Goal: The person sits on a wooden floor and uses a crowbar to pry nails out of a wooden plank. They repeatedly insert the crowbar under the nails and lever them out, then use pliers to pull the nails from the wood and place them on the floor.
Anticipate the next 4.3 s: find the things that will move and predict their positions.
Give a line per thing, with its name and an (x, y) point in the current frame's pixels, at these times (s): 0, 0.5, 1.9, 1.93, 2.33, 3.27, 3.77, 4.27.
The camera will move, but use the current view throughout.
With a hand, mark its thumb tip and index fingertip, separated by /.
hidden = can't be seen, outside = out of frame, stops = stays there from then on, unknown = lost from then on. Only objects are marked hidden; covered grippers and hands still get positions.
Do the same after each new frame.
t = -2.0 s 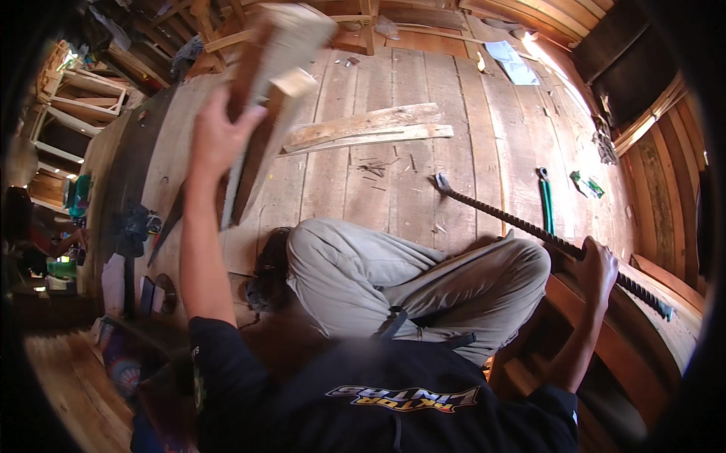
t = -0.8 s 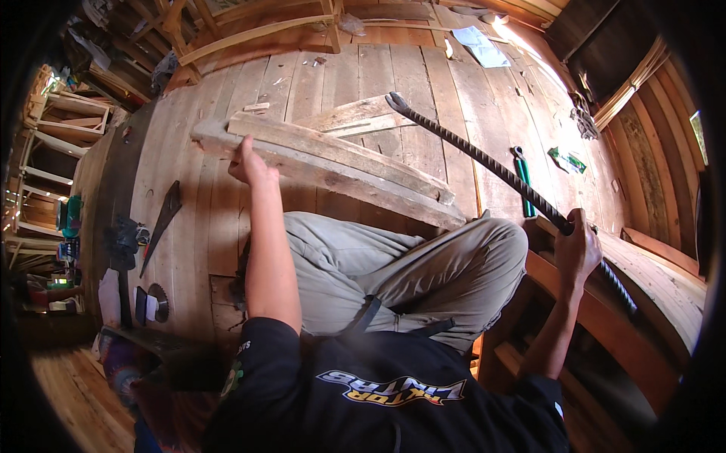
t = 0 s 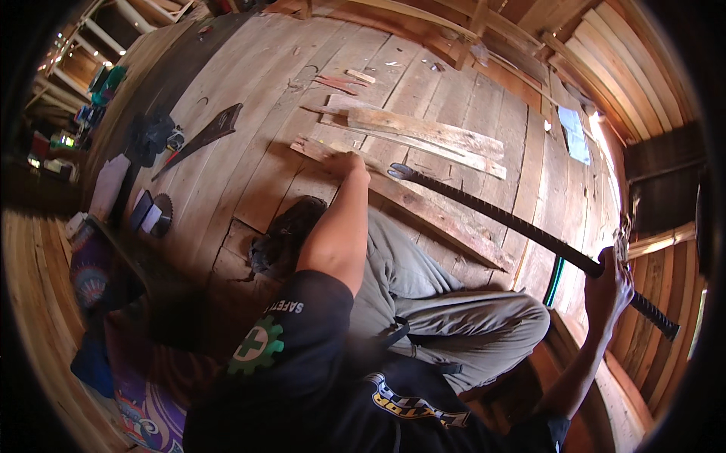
wooden plank with nailed-on strip: (403, 202) (410, 201) (448, 222) (448, 222) (453, 222) (453, 223) (453, 222) (440, 224)
ribbed steel crowbar: (542, 238) (543, 224) (520, 193) (520, 190) (485, 143) (468, 124) (477, 132) (484, 162)
left hand: (341, 155)/(326, 157) (380, 164)/(347, 152) (475, 240)/(477, 234) (474, 240)/(477, 234) (477, 243)/(480, 236) (477, 247)/(483, 237) (479, 246)/(484, 235) (469, 246)/(479, 232)
right hand: (601, 262)/(603, 261) (611, 257)/(614, 257) (594, 195)/(604, 183) (593, 190)/(603, 177) (584, 111)/(577, 84) (567, 81)/(552, 49) (569, 107)/(564, 77) (567, 166)/(572, 141)

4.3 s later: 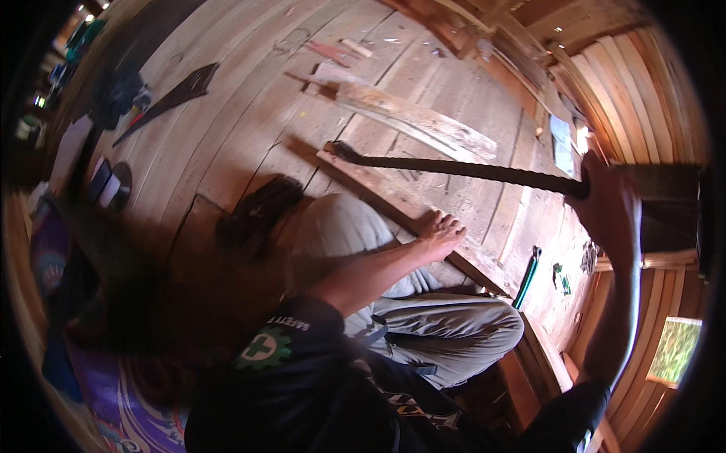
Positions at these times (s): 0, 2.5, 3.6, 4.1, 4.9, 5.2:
ribbed steel crowbar: (493, 172) (491, 230) (465, 243) (466, 242) (467, 248) (493, 259)
left hand: (451, 244)/(463, 231) (591, 287)/(588, 286) (478, 198)/(483, 185) (313, 149)/(323, 142) (417, 143)/(420, 128) (439, 227)/(444, 212)
right hand: (576, 194)/(589, 174) (637, 310)/(631, 310) (568, 305)/(557, 313) (567, 302)/(558, 311) stops

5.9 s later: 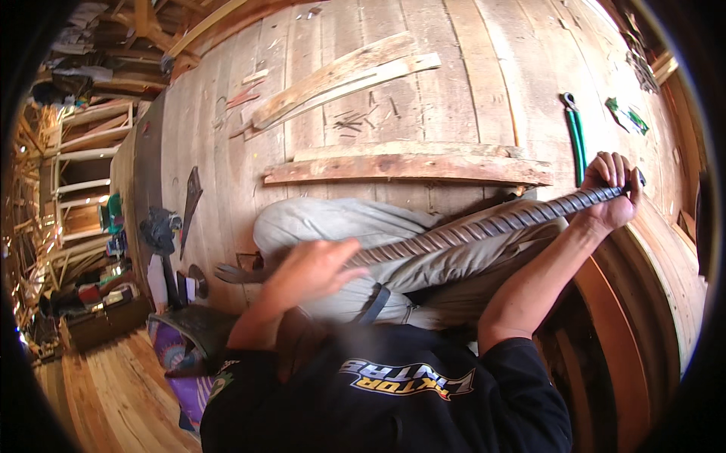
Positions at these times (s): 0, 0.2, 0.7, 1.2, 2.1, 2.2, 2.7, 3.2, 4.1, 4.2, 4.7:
wooden plank with nailed-on strip: (408, 164) (408, 164) (413, 161) (415, 165) (419, 139) (422, 138) (417, 138) (420, 143) (413, 149) (414, 147) (401, 159)
ribbed steel crowbar: (437, 240) (444, 251) (447, 248) (462, 247) (474, 241) (476, 240) (477, 240) (488, 233) (469, 245) (469, 246) (456, 259)
left hand: (364, 274)/(351, 253) (386, 288)/(373, 271) (413, 187)/(407, 147) (411, 181)/(419, 140) (406, 144)/(411, 120) (409, 140)/(416, 122) (408, 138)/(413, 130) (407, 156)/(401, 127) (411, 156)/(405, 145) (414, 155)/(411, 134) (427, 143)/(416, 125)
right hand: (636, 170)/(629, 185) (620, 152)/(617, 168) (618, 150)/(614, 158) (618, 153)/(615, 165) (617, 154)/(613, 160) (617, 153)/(613, 160) (618, 152)/(613, 158) (619, 154)/(613, 155) (617, 151)/(611, 154) (618, 152)/(612, 155) (613, 147)/(612, 169)

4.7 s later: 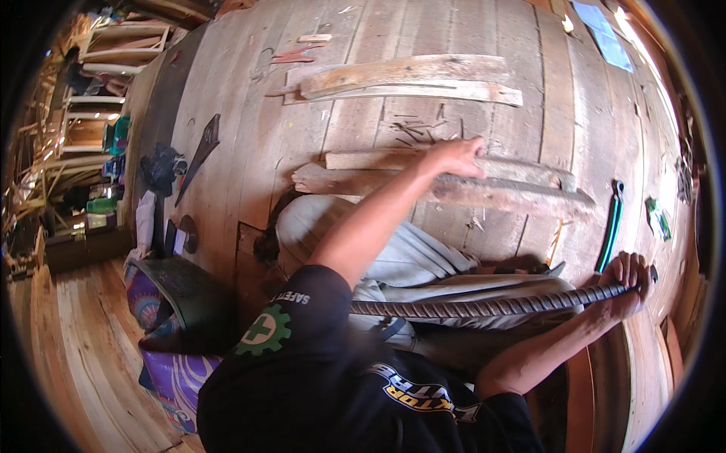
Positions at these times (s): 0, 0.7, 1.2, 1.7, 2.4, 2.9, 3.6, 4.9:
wooden plank with nailed-on strip: (445, 181) (449, 174) (450, 193) (447, 196) (460, 168) (455, 158) stops
ribbed steel crowbar: (476, 308) (475, 306) (491, 305) (495, 303) (513, 294) (479, 295) (452, 288) (475, 347)
left hand: (484, 180)/(476, 155) (480, 183)/(492, 153) (474, 208)/(488, 182) (468, 222)/(484, 195) (477, 179)/(485, 143) (464, 297)/(461, 276) (442, 312)/(449, 287) (389, 344)/(399, 324)
right hand: (648, 265)/(639, 282) (644, 257)/(636, 273) (647, 255)/(641, 262) (645, 257)/(637, 269) (641, 253)/(632, 263) (639, 246)/(633, 261) (639, 239)/(635, 253) (568, 345)/(563, 362)

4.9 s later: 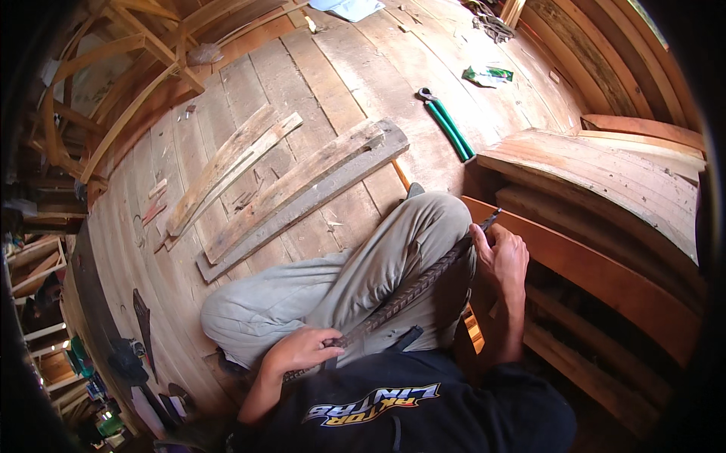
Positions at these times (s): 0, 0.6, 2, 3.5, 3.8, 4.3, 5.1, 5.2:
wooden plank with nailed-on strip: (301, 193) (301, 193) (292, 123) (167, 205) (164, 207) (174, 206) (182, 206) (184, 208)
ribbed steel crowbar: (399, 301) (398, 326) hidden hidden hidden hidden hidden hidden
green-handled pliers: (447, 122) (450, 122) (437, 123) (269, 167) (257, 197) (253, 193) (258, 193) (260, 194)
left hand: (340, 352)/(339, 334) (361, 357)/(358, 340) (258, 160)/(236, 139) (144, 264)/(134, 231) (147, 267)/(146, 236) (157, 263)/(162, 236) (162, 252)/(167, 228) (162, 247)/(167, 227)
right hand: (476, 229)/(492, 243) (421, 87)/(434, 90) (436, 119)/(440, 129) (299, 212)/(274, 173) (294, 242)/(259, 209) (290, 245)/(256, 209) (282, 250)/(256, 209) (283, 251)/(256, 208)

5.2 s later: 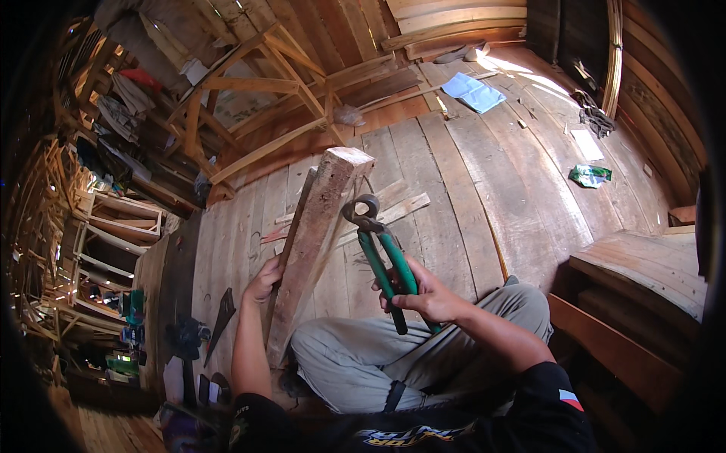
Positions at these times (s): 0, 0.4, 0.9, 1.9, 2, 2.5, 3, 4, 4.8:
wooden plank with nailed-on strip: (309, 243) (317, 234) (327, 236) (345, 239) (346, 238) (350, 247) (357, 247) (323, 268) (323, 275)
green-handled pliers: (383, 255) (385, 255) (403, 264) (417, 265) (420, 264) (449, 272) (468, 266) (398, 323) (395, 336)
left hand: (285, 266)/(294, 253) (289, 244)/(294, 246) (301, 251)/(302, 248) (315, 256)/(315, 249) (316, 255)/(315, 248) (315, 266)/(315, 252) (319, 267)/(314, 252) (276, 286)/(292, 267) (280, 242)/(325, 234)
right hand: (393, 302)/(382, 264) (390, 300)/(384, 261) (405, 300)/(395, 290) (410, 302)/(401, 275) (413, 301)/(404, 280) (454, 308)/(447, 301) (478, 303)/(468, 294) (397, 361)/(382, 333) (395, 370)/(389, 356)

